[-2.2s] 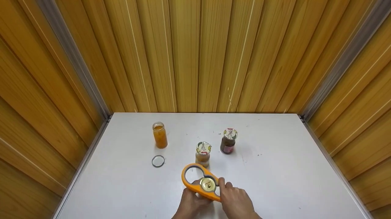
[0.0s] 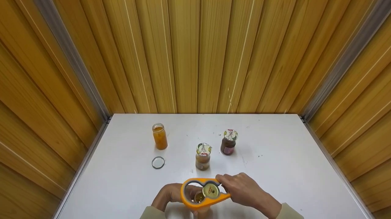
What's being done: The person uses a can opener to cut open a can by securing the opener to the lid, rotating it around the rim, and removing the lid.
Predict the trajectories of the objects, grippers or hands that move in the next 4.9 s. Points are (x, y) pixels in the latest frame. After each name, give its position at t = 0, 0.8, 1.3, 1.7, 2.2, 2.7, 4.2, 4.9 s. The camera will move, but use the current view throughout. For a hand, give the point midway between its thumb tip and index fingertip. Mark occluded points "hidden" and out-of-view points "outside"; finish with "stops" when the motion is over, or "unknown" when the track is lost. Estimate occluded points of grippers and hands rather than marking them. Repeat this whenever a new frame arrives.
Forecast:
orange jar opener: (209, 192) (226, 189) (234, 186) (236, 186) (238, 185) (240, 185) (240, 181) (235, 179)
tall glass jar with green label: hidden (185, 194) (180, 179) (178, 164) (181, 149) (185, 138) stops
gold metal lid: (211, 191) (228, 189) (236, 187) (238, 187) (240, 186) (241, 186) (242, 181) (237, 179)
right hand: (225, 188) (240, 189) (248, 187) (250, 187) (253, 187) (254, 187) (254, 183) (250, 180)

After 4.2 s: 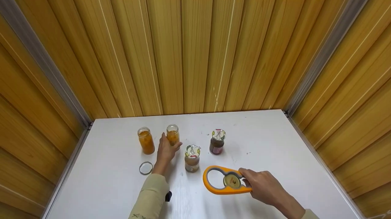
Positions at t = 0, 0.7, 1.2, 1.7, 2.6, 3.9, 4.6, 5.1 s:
orange jar opener: (230, 181) (225, 179) (225, 179) (223, 181) (216, 191) (214, 197) stops
gold metal lid: (232, 181) (227, 179) (227, 179) (225, 182) (218, 190) (217, 197) (216, 198) (213, 198)
left hand: (174, 139) (174, 147) (180, 158) (197, 173) (213, 188) (221, 195) (217, 196) (214, 198)
right hand: (244, 182) (240, 179) (240, 179) (237, 180) (230, 188) (229, 194) (226, 196) (225, 194)

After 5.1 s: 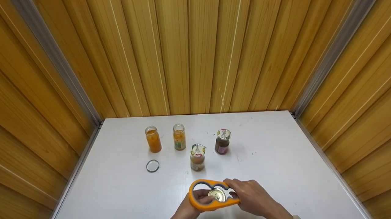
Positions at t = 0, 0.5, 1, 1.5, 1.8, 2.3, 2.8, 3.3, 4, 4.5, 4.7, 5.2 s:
orange jar opener: (217, 195) (221, 192) (222, 192) (222, 191) (222, 191) (224, 190) (225, 190) (227, 188) (235, 181) (238, 179) (240, 178) (243, 175)
gold metal lid: (217, 195) (189, 186) (170, 164) (174, 157) (177, 157) (178, 160) (178, 162) stops
left hand: (219, 196) (192, 185) (171, 164) (179, 160) (180, 161) (182, 165) (183, 167) (188, 164) (197, 157) (201, 154) stops
right hand: (230, 192) (232, 192) (234, 192) (235, 191) (235, 191) (236, 192) (237, 191) (240, 189) (247, 184) (250, 183) (252, 182) (255, 180)

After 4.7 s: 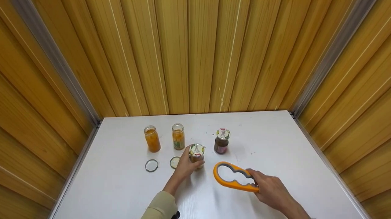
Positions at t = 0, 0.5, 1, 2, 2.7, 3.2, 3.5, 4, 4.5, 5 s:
orange jar opener: (239, 178) (242, 175) (242, 173) (229, 170) (219, 182) (217, 186) stops
short glass jar of yellow-brown jam: (197, 160) (197, 160) (199, 163) (211, 188) (215, 198) (216, 201) stops
white fruit-patterned lid: (197, 150) (197, 150) (200, 155) (212, 180) (217, 187) stops
left hand: (202, 155) (203, 156) (205, 161) (220, 186) (225, 197) (225, 196) (225, 197) (224, 195) stops
right hand: (251, 182) (254, 180) (254, 178) (242, 175) (234, 184) (233, 188) (235, 197) (236, 205) (239, 202) (239, 204)

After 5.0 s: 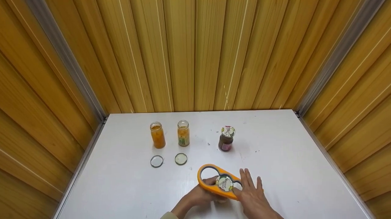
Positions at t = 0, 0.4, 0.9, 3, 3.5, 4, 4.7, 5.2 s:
orange jar opener: (222, 182) (222, 178) (221, 175) (220, 192) (217, 201) (225, 192) (245, 180) (249, 178)
short glass jar of yellow-brown jam: (221, 198) (221, 193) (219, 188) hidden hidden (215, 199) (205, 155) (203, 140)
white fruit-patterned lid: (224, 182) (224, 179) (222, 176) (221, 191) (219, 200) (227, 190) (246, 181) (250, 178)
left hand: (230, 190) (230, 186) (227, 182) unknown
right hand: (243, 200) (243, 193) (242, 181) (239, 189) (233, 191) (240, 185) (259, 179) (264, 178)

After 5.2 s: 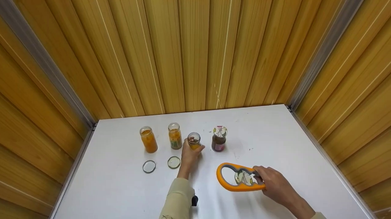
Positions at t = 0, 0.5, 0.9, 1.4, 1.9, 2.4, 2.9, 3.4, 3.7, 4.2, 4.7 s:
orange jar opener: (243, 178) (243, 177) (243, 177) (244, 175) (241, 175) (237, 175) (232, 177) (229, 180) (227, 182) (225, 185) (223, 187)
white fruit-patterned lid: (244, 178) (244, 177) (244, 177) (245, 176) (242, 175) (238, 176) (233, 178) (229, 180) (227, 183) (225, 184) (224, 187)
left hand: (201, 144) (201, 139) (201, 137) (200, 137) (195, 140) (198, 151) (216, 169) (223, 177) (224, 178) (224, 182) (226, 184)
right hand: (258, 177) (258, 177) (258, 177) (259, 176) (255, 174) (252, 174) (247, 175) (244, 177) (241, 179) (238, 181) (236, 182)

